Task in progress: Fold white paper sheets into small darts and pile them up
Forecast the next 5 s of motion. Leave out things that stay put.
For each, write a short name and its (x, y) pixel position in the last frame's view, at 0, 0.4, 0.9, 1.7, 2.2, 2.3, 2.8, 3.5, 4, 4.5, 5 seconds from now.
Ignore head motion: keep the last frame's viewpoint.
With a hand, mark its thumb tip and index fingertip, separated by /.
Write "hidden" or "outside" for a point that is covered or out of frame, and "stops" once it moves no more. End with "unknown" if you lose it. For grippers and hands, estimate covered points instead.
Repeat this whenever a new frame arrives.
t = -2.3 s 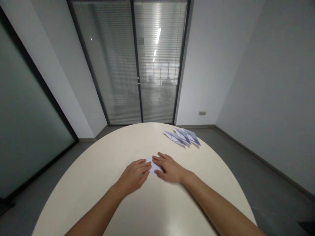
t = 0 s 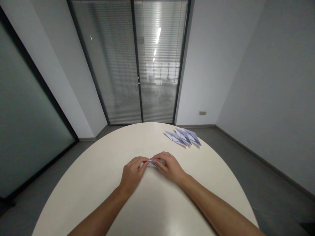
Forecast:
left hand: (148, 162)/(149, 162) (143, 159)/(144, 159) (135, 156)/(135, 155) (138, 165)/(145, 161) (139, 169)/(148, 161) (142, 172)/(152, 161) (147, 176)/(154, 163) (148, 171)/(150, 162) (149, 174)/(152, 163) (149, 173)/(152, 166) (146, 169)/(146, 159)
right hand: (153, 161)/(151, 161) (158, 155)/(157, 156) (163, 154)/(161, 149) (160, 169)/(154, 152) (160, 166)/(153, 162) (159, 166)/(153, 165) (154, 178)/(152, 158) (157, 170)/(151, 165) (157, 169)/(152, 165) (158, 168)/(154, 166) (161, 170)/(153, 167)

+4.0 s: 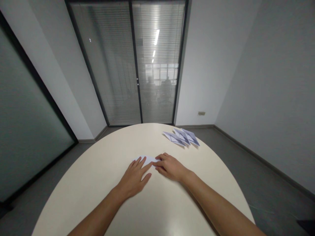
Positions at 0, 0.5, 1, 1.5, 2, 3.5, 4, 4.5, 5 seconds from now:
white origami paper: (150, 161) (150, 161) (150, 162) (157, 147) (162, 140) (165, 144) (161, 142) (146, 157) (150, 156)
left hand: (149, 174)/(151, 163) (149, 173)/(151, 166) (146, 169)/(145, 160) (144, 169)/(142, 159) (141, 170)/(140, 160) (146, 181)/(146, 167) (144, 177)/(145, 164) (139, 158)/(131, 147) (139, 158)/(139, 150)
right hand: (157, 168)/(151, 165) (157, 168)/(153, 166) (160, 169)/(152, 166) (163, 155)/(163, 158) (168, 148)/(168, 151) (160, 178)/(160, 162) (167, 153)/(168, 151) (162, 162)/(158, 159) (164, 153)/(163, 154)

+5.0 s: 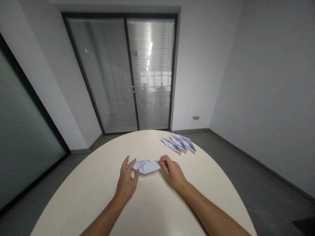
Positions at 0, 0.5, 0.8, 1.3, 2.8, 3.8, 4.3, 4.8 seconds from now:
white origami paper: (147, 167) (147, 168) (147, 171) (155, 171) (148, 166) (147, 170) (147, 176) (149, 185)
left hand: (136, 169)/(136, 160) (139, 174)/(142, 170) (139, 175)/(142, 175) (147, 178)/(150, 178) (135, 168)/(134, 162) (133, 165)/(131, 163) (135, 179)/(134, 177) (135, 189)/(138, 183)
right hand: (161, 163)/(159, 163) (161, 163)/(160, 164) (158, 167)/(158, 173) (162, 172)/(156, 165) (169, 154)/(168, 155) (164, 161)/(164, 161) (160, 179)/(158, 170) (161, 174)/(161, 173)

